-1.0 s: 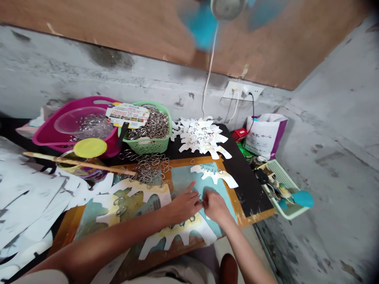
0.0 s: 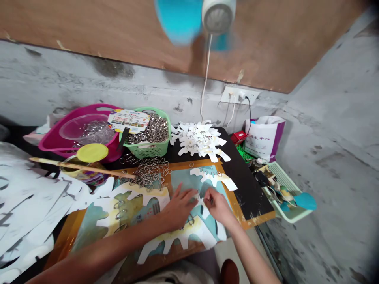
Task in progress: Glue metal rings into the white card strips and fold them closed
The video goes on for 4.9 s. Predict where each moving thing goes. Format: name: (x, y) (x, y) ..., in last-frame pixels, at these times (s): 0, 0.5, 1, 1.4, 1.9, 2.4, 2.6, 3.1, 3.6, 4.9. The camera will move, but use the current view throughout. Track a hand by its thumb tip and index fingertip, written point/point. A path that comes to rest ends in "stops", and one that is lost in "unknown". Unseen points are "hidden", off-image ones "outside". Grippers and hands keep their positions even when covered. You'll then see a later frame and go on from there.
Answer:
white card strip with metal rings: (203, 206) (192, 192) (178, 190) (176, 192) (177, 187) (180, 187) (178, 189) (170, 187) (172, 190) (170, 187)
left hand: (190, 208)/(197, 203) (189, 185)/(182, 197) (177, 187)/(166, 196) (179, 185)/(172, 188) (180, 192)/(172, 181) (184, 186)/(173, 187) (179, 180)/(174, 188) (170, 174)/(166, 185) (172, 179)/(168, 190) (171, 182)/(170, 188)
right hand: (207, 199)/(206, 199) (195, 186)/(198, 174) (180, 182)/(180, 181) (181, 178)/(182, 182) (178, 176)/(181, 179) (183, 174)/(194, 164) (183, 175)/(193, 162) (173, 185)/(180, 194) (179, 179)/(182, 178) (179, 180)/(174, 183)

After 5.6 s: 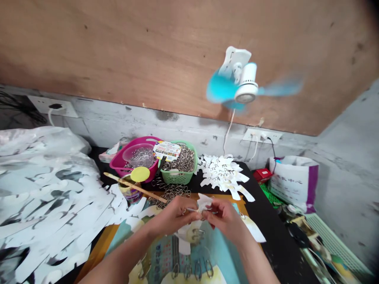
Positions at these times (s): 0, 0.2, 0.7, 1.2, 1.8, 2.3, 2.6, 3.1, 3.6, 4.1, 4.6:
white card strip with metal rings: (198, 223) (200, 221) (196, 226) (197, 230) (195, 234) (199, 234) (197, 233) (199, 239) (207, 236) (205, 235) (202, 241)
left hand: (201, 216)/(191, 221) (187, 223)/(197, 219) (207, 219)/(205, 222) (205, 223)/(199, 229) (202, 229)/(209, 237) (207, 237)/(202, 243) (204, 234)/(197, 243) (210, 231)/(210, 240) (215, 241)/(208, 240) (212, 229)/(212, 224) (221, 230)/(212, 238)
right hand: (202, 212)/(205, 214) (207, 205)/(209, 213) (210, 217)/(209, 217) (204, 216)/(212, 223) (217, 212)/(206, 223) (207, 212)/(209, 216) (214, 209)/(207, 217) (214, 206)/(209, 221) (220, 219)/(218, 231) (223, 213)/(223, 229) (215, 216)/(226, 230)

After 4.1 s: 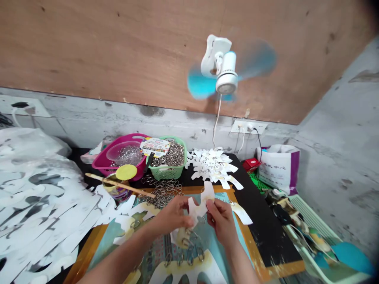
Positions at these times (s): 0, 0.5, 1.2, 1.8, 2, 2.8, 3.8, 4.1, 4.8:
white card strip with metal rings: (191, 223) (187, 229) (188, 229) (190, 231) (194, 220) (196, 215) (201, 207) (200, 217) (206, 217)
left hand: (196, 216)/(198, 212) (205, 217)/(198, 225) (199, 228)/(194, 240) (202, 231)/(198, 240) (203, 220)/(197, 225) unknown
right hand: (208, 202)/(209, 217) (200, 204)/(212, 217) (205, 212)/(200, 220) (208, 202)/(201, 215) (210, 203)/(205, 217) (203, 205)/(204, 216) (208, 210)/(210, 206) (206, 216)/(206, 215) (212, 219)/(210, 220)

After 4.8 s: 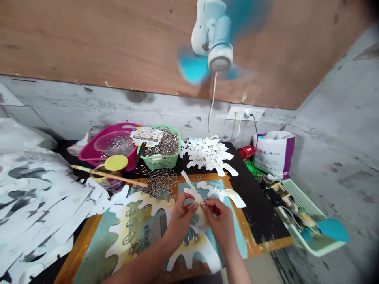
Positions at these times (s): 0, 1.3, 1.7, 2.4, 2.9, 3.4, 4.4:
white card strip with metal rings: (199, 204) (209, 218) (211, 217) (211, 218) (212, 219) (211, 219) (215, 212)
left hand: (199, 203)/(193, 201) (208, 215)/(211, 220) (207, 215)/(212, 220) (206, 220)/(215, 220) (210, 214)/(210, 216) (208, 214)/(209, 213) (205, 214)/(214, 214)
right hand: (205, 205)/(203, 206) (218, 216)/(211, 215) (218, 217)/(214, 218) (219, 222)/(213, 207) (218, 226)/(214, 210) (216, 227)/(210, 221) (216, 231)/(212, 216)

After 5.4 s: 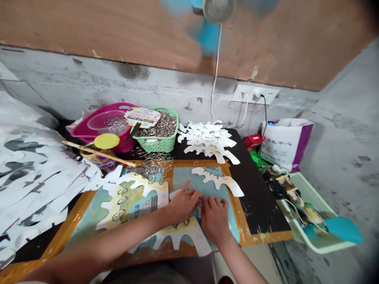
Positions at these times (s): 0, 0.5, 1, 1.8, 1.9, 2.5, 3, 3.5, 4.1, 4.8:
white card strip with metal rings: (200, 202) (202, 204) (202, 206) (200, 202) (201, 202) (191, 194) (190, 188) (184, 197) (186, 185) (183, 179)
left hand: (195, 201)/(200, 201) (193, 209)/(197, 210) (195, 212)/(202, 209) (195, 201)/(201, 191) (200, 199)/(200, 197) (182, 178)/(186, 186) (190, 184)/(175, 197) (179, 189)/(174, 204) (186, 188)/(188, 173) (184, 183)/(179, 170)
right hand: (204, 207)/(200, 198) (209, 214)/(204, 207) (209, 211)/(205, 210) (203, 200)/(204, 198) (202, 197)/(204, 194) (201, 193)/(202, 201) (197, 187)/(193, 190) (192, 180)/(188, 192) (195, 182)/(194, 180) (194, 185)/(193, 182)

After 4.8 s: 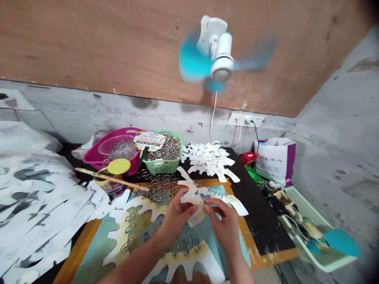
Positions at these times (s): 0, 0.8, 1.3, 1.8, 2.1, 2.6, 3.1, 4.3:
white card strip with metal rings: (197, 200) (199, 214) (203, 213) (205, 214) stops
left hand: (200, 205)/(191, 192) (201, 224)/(191, 208) (203, 213)/(209, 206) (206, 214)/(204, 218) (205, 215)/(206, 218) (203, 215)/(208, 214) (206, 215)/(205, 220) (202, 216)/(210, 219)
right hand: (208, 206)/(206, 203) (211, 211)/(208, 214) (208, 214)/(206, 217) (215, 216)/(208, 215) (210, 216)/(208, 219) (212, 217)/(211, 223) (214, 215)/(208, 217) (219, 223)/(213, 211)

